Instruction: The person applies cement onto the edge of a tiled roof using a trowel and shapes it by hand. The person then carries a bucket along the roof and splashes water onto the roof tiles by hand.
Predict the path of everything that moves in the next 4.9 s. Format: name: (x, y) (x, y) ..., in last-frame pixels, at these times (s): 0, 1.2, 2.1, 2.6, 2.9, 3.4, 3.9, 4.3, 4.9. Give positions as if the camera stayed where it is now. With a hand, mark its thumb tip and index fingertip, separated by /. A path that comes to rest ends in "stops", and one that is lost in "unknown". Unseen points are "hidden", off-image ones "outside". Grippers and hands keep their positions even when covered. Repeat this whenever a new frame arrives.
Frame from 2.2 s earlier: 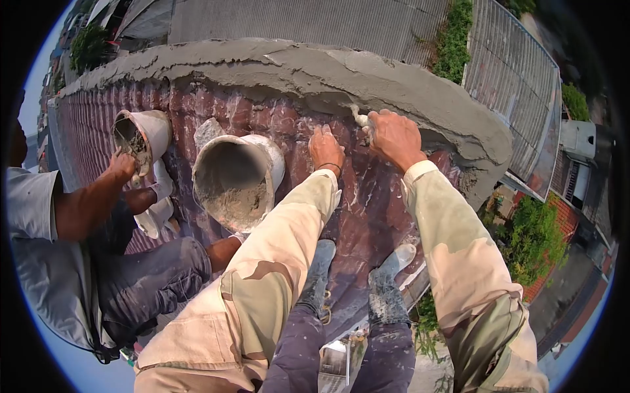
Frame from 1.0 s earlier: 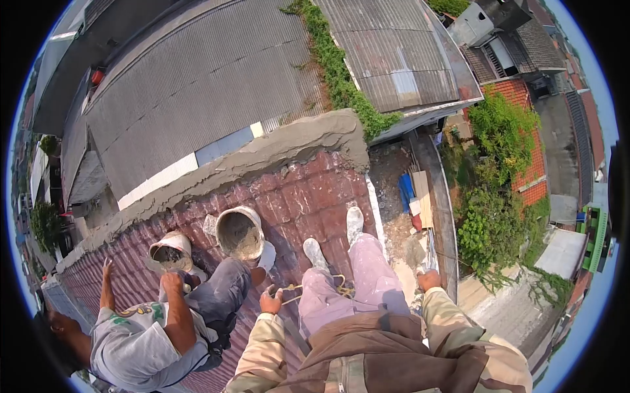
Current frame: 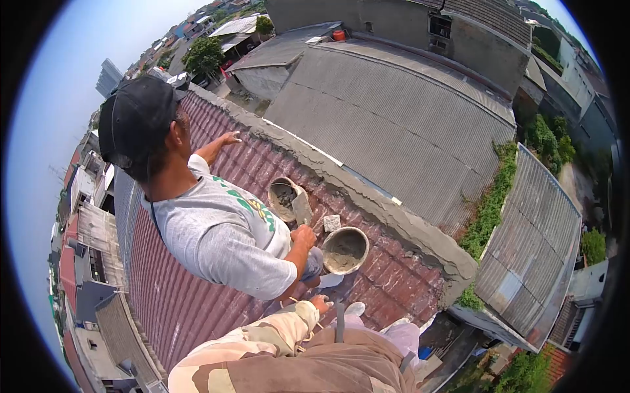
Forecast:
cement trowel with pale handle: hidden hidden (431, 357) (427, 375) (418, 376) (398, 385) (432, 340) (412, 323) (405, 317)
left hand: (333, 303)/(327, 298) (492, 320)/(494, 309) (453, 322)/(466, 304) (347, 307)/(346, 301) (336, 306)/(333, 302) (351, 290)/(351, 287) (361, 289)/(361, 286) (378, 286)/(367, 274) (375, 285)/(366, 270)
right hand: (415, 369)/(416, 381) (426, 370)/(426, 377) (425, 371)/(424, 378) (419, 384)/outside (407, 386)/(405, 392) (387, 392)/outside (421, 351)/(425, 355) (403, 340)/(412, 334) (406, 335)/(413, 323)

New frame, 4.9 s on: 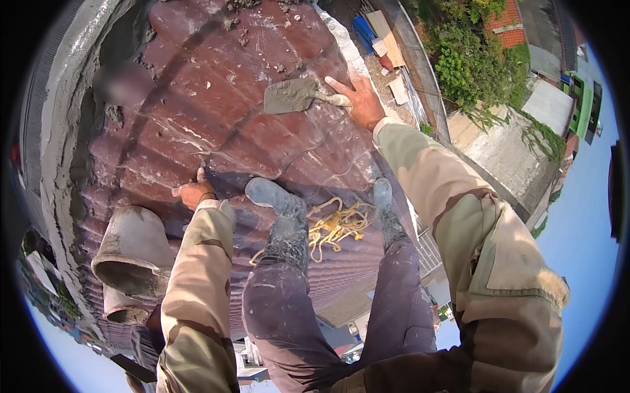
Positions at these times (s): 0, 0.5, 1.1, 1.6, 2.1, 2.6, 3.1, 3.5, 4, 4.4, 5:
cement trowel with pale handle: (303, 96) (303, 96) (305, 93) (304, 93) (305, 101) (349, 230) (309, 254) (279, 257) (278, 288) (268, 301) (253, 347)
left hand: (206, 168)/(174, 194) (214, 167)/(195, 193) (213, 167)/(200, 187) (215, 171)/(190, 193) (295, 296)/(292, 298) (358, 326)/(359, 326) (351, 338)/(354, 334) (360, 331)/(364, 331) (348, 329)/(352, 326) (341, 330)/(344, 327) (338, 354)/(343, 350)
right hand: (355, 100)/(327, 79) (351, 102)/(328, 83) (352, 101)/(327, 87) (351, 104)/(328, 90) (353, 116)/(334, 101) (376, 240)/(375, 233) (350, 257)/(353, 253) (314, 259)/(315, 252) (307, 293)/(306, 285) (291, 306)/(286, 301) (264, 359)/(259, 356)

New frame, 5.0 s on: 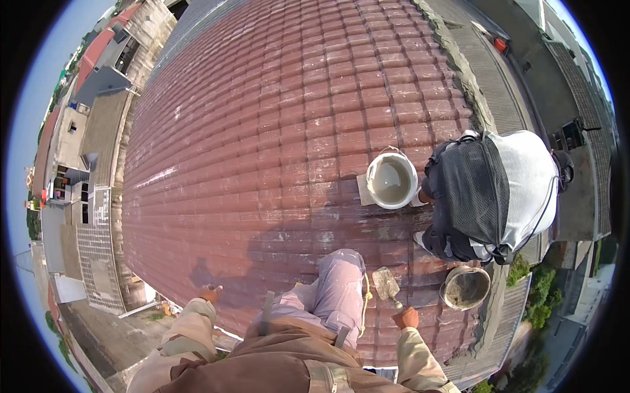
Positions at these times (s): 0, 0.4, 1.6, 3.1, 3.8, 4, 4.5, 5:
cement trowel with pale handle: (389, 289) (375, 276) (385, 86) (364, 29) outside outside outside outside
left hand: (219, 287)/(214, 288) (217, 189)/(208, 185) (230, 29)/(227, 31) (259, 13)/(254, 13) outside outside outside outside/(311, 1)
right hand: (399, 314)/(404, 313) (378, 300)/(386, 298) (387, 101)/(392, 106) (369, 34)/(377, 34) outside outside outside (347, 45)/(343, 47)

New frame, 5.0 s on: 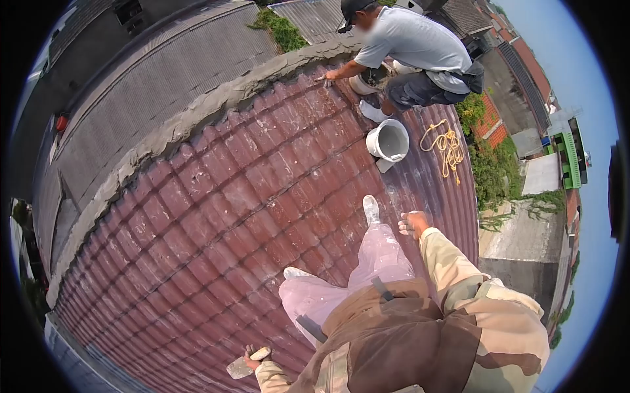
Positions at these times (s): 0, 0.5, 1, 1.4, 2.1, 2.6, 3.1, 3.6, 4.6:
cement trowel with pale handle: (246, 364) hidden hidden hidden hidden hidden hidden (307, 364) outside
white water bucket with wire handle: (389, 140) (389, 140) (388, 142) (389, 143) (372, 184) (372, 204) (389, 185) (400, 180) (270, 216)
right hand: (401, 212)/(402, 215) (376, 157)/(381, 152) (378, 148)/(383, 146) (399, 132)/(401, 136) (388, 166)/(394, 172) (390, 185)/(397, 191) (414, 169)/(417, 174) (426, 160)/(427, 163) (267, 211)/(270, 215)

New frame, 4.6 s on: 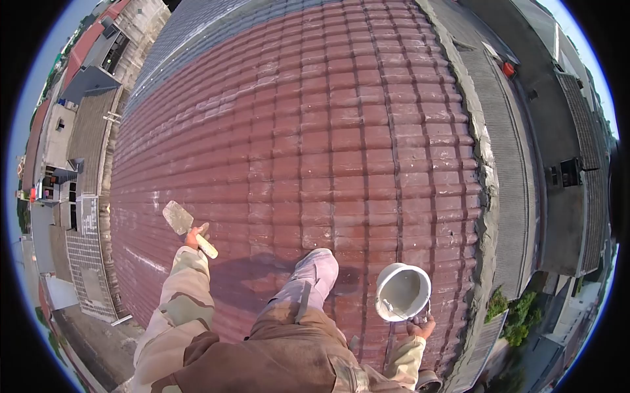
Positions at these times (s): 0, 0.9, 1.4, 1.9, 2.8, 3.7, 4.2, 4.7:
cement trowel with pale handle: (187, 227) (93, 188) outside outside outside outside outside outside
white water bucket with wire handle: (403, 292) (396, 222) (389, 119) (383, 43) outside outside outside outside
left hand: (197, 229)/(203, 226) (109, 184)/(114, 184) outside outside outside outside outside outside
right hand: (429, 314)/(426, 314) (412, 232)/(414, 236) (421, 134)/(418, 132) (401, 47)/(400, 46) outside outside outside outside

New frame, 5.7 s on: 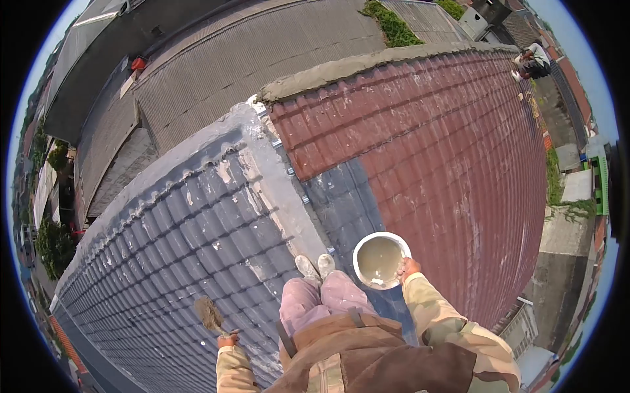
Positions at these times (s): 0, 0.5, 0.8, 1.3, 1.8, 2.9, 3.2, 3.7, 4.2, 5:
cement trowel with pale handle: (213, 320) (209, 268) (221, 262) (225, 253) (194, 254) (287, 134) (287, 135) (296, 135) (279, 145) (258, 161)
white water bucket with wire handle: (382, 260) (396, 282) (397, 296) (386, 307) (385, 286) (324, 102) (320, 92) (324, 98) (306, 97) (221, 102)
left hand: (233, 337)/(237, 334) (221, 296)/(224, 290) (229, 289)/(231, 286) (237, 281)/(239, 276) (212, 257)/(216, 238) (301, 135)/(306, 134) (302, 136)/(307, 135) (310, 138)/(315, 137) (296, 143)/(298, 141) (272, 149)/(272, 150)
right hand: (404, 259)/(403, 259) (407, 288)/(406, 289) (408, 306)/(408, 308) (403, 313)/(400, 314) (401, 289)/(400, 290) (343, 100)/(344, 100) (338, 86)/(338, 87) (338, 93)/(338, 93) (318, 82)/(319, 84) (226, 79)/(229, 83)

